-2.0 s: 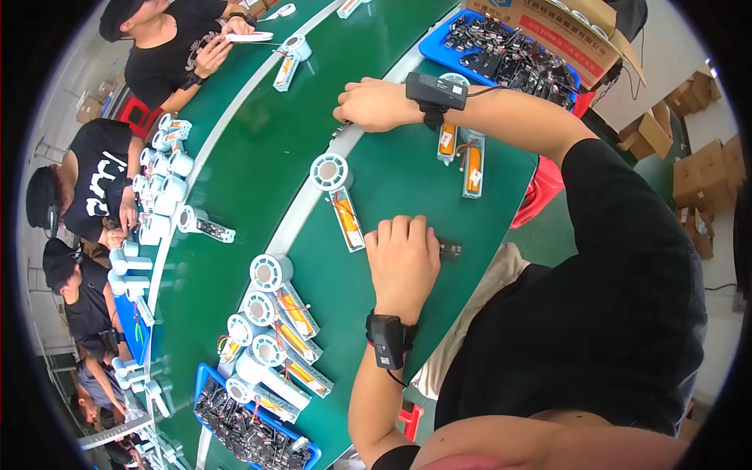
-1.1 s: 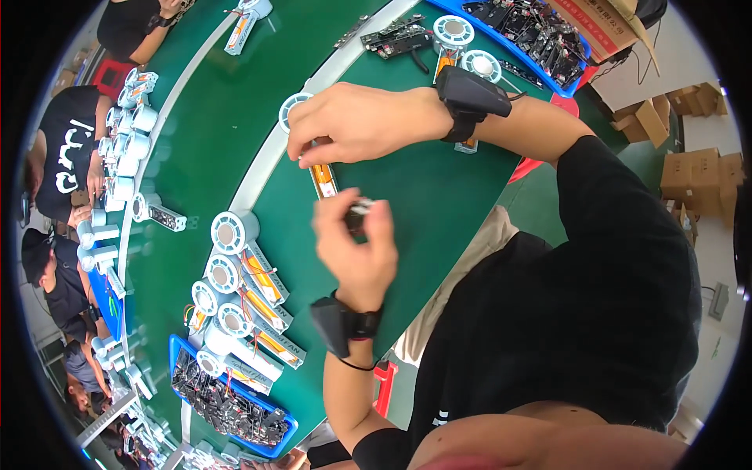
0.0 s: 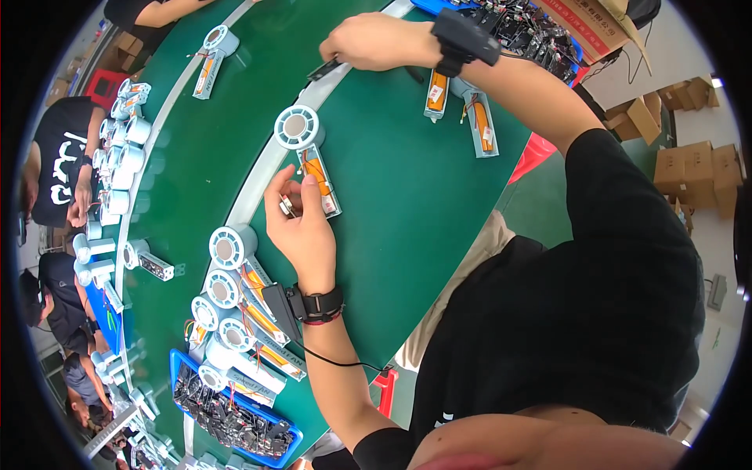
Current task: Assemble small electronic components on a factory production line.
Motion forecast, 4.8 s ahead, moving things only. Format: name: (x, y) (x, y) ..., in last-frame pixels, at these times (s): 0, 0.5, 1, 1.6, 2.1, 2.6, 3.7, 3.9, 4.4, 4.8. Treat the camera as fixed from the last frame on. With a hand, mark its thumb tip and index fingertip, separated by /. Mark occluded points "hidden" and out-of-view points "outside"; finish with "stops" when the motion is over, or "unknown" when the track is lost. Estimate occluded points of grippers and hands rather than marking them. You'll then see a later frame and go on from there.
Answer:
light blue handheld fan with open handle: (309, 159) (324, 164) (315, 178) (316, 175) (318, 171) (318, 171) (330, 171) (328, 174) (323, 174) (318, 174)
black circuit board: (290, 204) (299, 202) (292, 208) (293, 203) (298, 197) (286, 198) (306, 199) (303, 202) (294, 200) (296, 202)
narrow black circuit board: (324, 69) (358, 59) stops
left hand: (309, 178)/(295, 170) (313, 188)/(290, 166) (293, 202)/(278, 185) (296, 197)/(279, 180) (303, 191)/(290, 171) (296, 192)/(276, 171) (320, 185)/(298, 164) (316, 191)/(295, 168) (317, 188)/(305, 164) (297, 186)/(273, 163)
right hand: (353, 54)/(336, 53) (312, 180)/(311, 168) (304, 186)/(308, 171) (305, 179)/(310, 168) (314, 173)/(305, 166) (304, 166)/(302, 158) (325, 166)/(321, 159) (325, 172)/(319, 165) (329, 176)/(323, 163) (314, 171)/(308, 159)

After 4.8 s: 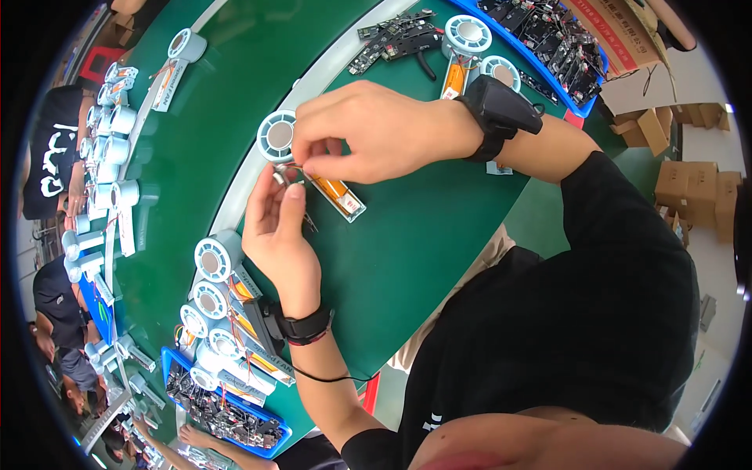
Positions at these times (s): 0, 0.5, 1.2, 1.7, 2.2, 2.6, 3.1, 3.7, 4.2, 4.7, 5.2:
light blue handheld fan with open handle: (317, 174) (316, 174) (314, 177) (314, 181) (309, 191) (309, 184) (311, 184) (309, 186) (306, 191) (311, 192) (299, 203)
black circuit board: (296, 202) (269, 198) (291, 204) (287, 202) (285, 208) (291, 207) (305, 217) (314, 220) (316, 225) (314, 223) (307, 230)
left hand: (297, 186)/(272, 162) (272, 199)/(257, 175) (302, 204)/(288, 178) (305, 202)/(302, 175) (304, 197)/(300, 169) (305, 192)/(289, 170) (302, 191)/(291, 169) (305, 186)/(298, 171) (308, 184)/(301, 172) (311, 183)/(300, 170) (304, 181)/(298, 169)
right hand: (314, 171)/(307, 159) (314, 185)/(309, 172) (304, 182)/(305, 174) (315, 183)/(312, 172) (311, 177)/(315, 162) (310, 171)/(303, 165) (316, 186)/(302, 173) (313, 164)/(310, 157) (333, 166)/(331, 158) (330, 165)/(329, 155) (320, 173)/(311, 162)

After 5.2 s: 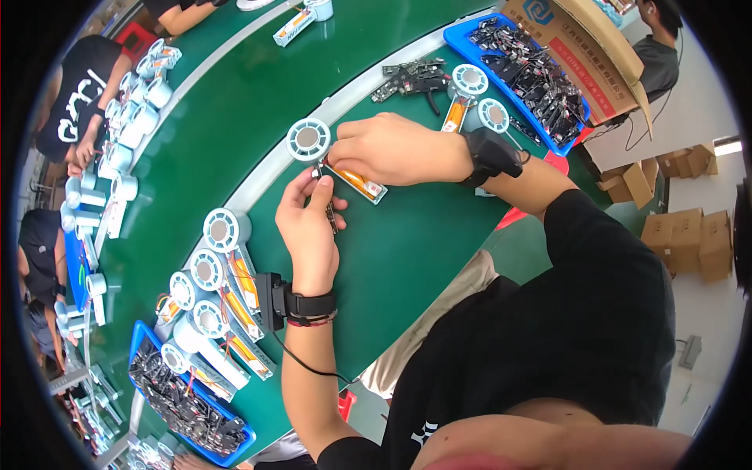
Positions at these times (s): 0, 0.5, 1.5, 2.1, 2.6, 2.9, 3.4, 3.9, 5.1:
light blue handheld fan with open handle: (337, 166) (342, 165) (362, 156) (351, 153) (326, 164) (287, 98) (260, 81) stops
black circuit board: (328, 203) (327, 204) (356, 179) (369, 164) (350, 176) (307, 115) (260, 96) stops
light blue handheld fan with open handle: (462, 102) (462, 102) (462, 102) (462, 102) (462, 102) (462, 102) (462, 102) (437, 106) (362, 151)
left hand: (324, 177)/(318, 170) (322, 177)/(318, 172) (327, 177)/(324, 174) (364, 170)/(355, 178) (370, 176)/(350, 199) (373, 177)/(357, 201) (361, 181)/(349, 205) (367, 187)/(355, 190) (341, 162)/(310, 137)
right hand: (341, 170)/(336, 161) (352, 173)/(338, 161) (346, 155)/(343, 146) (353, 154)/(346, 145) (358, 173)/(366, 154) (319, 96)/(336, 84) (354, 65)/(368, 37) (444, 104)/(425, 66) (339, 140)/(334, 126)

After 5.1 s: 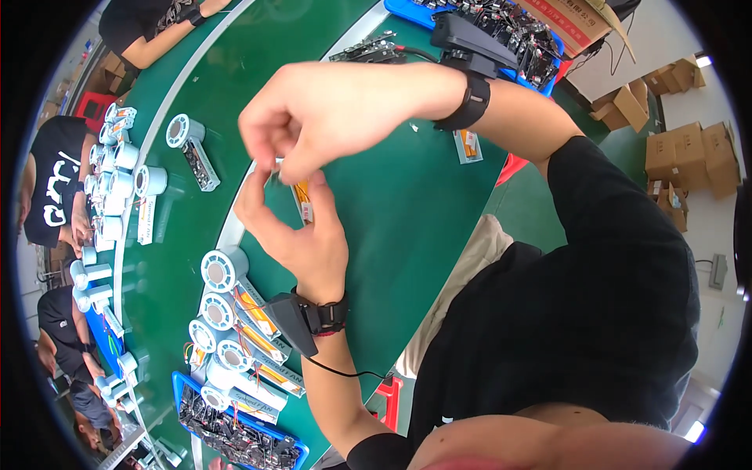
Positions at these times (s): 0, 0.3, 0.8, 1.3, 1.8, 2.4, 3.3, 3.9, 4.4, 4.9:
light blue handheld fan with open handle: (302, 195) (302, 195) (300, 160) (305, 150) (313, 141) (323, 129) (315, 142) (316, 130) (311, 129) (307, 136)
black circuit board: (275, 172) (276, 195) (278, 189) (281, 191) (284, 179) (291, 179) (301, 185) (289, 183) (278, 175) (280, 173)
left hand: (302, 179)/(263, 167) (295, 174)/(268, 164) (297, 168)/(296, 162) (273, 174)/(282, 157) (285, 172)/(285, 163) (300, 175)/(284, 168) (298, 181)/(301, 169) (281, 169)/(283, 157) (281, 173)/(276, 163) (286, 166)/(275, 155)
right hand: (287, 166)/(280, 151) (289, 171)/(290, 154) (315, 166)/(313, 151) (292, 156)/(290, 146) (293, 157)/(292, 149) (312, 152)/(305, 141) (320, 156)/(314, 147) (315, 163)/(306, 157) (301, 146)/(293, 139) (291, 147)/(281, 146)

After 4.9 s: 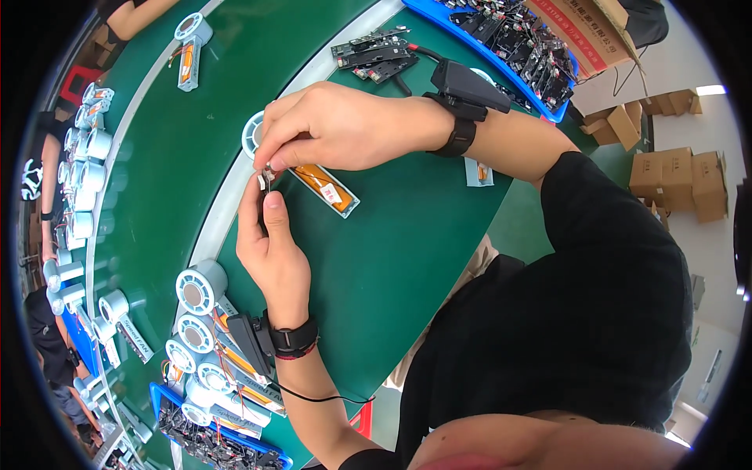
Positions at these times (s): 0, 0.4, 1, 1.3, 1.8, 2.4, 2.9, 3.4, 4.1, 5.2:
light blue handheld fan with open handle: (301, 168) (299, 172) (300, 174) (297, 173) (294, 179) (296, 174) (297, 176) (295, 167) (287, 194) (293, 194)
black circuit board: (266, 195) (265, 205) (269, 211) (277, 208) (290, 197) (283, 212) (278, 207) (249, 207) (271, 211) (271, 217)
left hand: (273, 190)/(260, 170) (274, 194)/(255, 173) (282, 196)/(264, 175) (288, 196)/(269, 172) (301, 201)/(279, 175) (292, 205)/(277, 180) (266, 198)/(265, 176) (242, 200)/(236, 184) (283, 211)/(268, 183) (286, 216)/(278, 182)
right hand: (280, 170)/(268, 167) (285, 176)/(261, 174) (297, 178)/(267, 184) (297, 180)/(267, 181) (297, 189)/(274, 173) (294, 163)/(291, 153) (311, 169)/(306, 158) (325, 155)/(313, 152) (297, 193)/(298, 194) (299, 187)/(302, 195)

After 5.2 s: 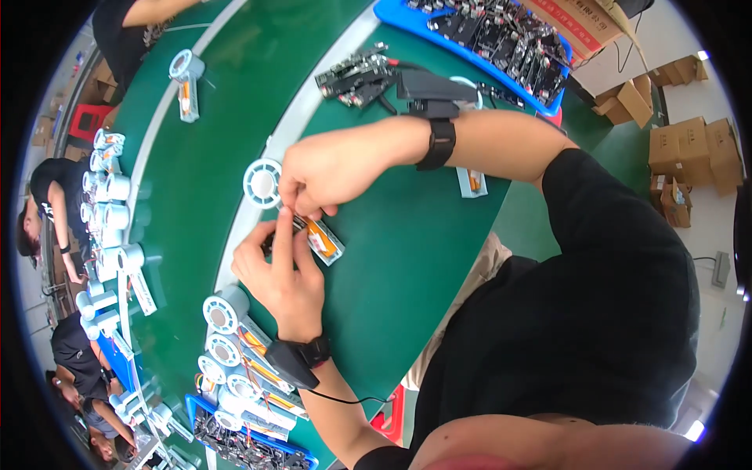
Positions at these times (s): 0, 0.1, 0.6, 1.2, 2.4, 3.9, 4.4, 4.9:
black circuit board: (280, 236) (279, 231) (274, 233) (276, 234) (262, 235) (276, 227) (294, 239) (291, 237)
left hand: (294, 233)/(281, 205) (294, 233)/(284, 204) (288, 232)/(278, 209) (286, 229)/(275, 207) (276, 220)/(258, 200) (285, 215)/(261, 205) (288, 220)/(266, 216) (272, 217)/(269, 209)
right hand: (299, 207)/(305, 213) (300, 208)/(303, 214) (295, 208)/(293, 210) (295, 220)/(289, 213) (274, 217)/(276, 211) (296, 209)/(283, 195) (293, 212)/(285, 198) (285, 203)/(285, 189)

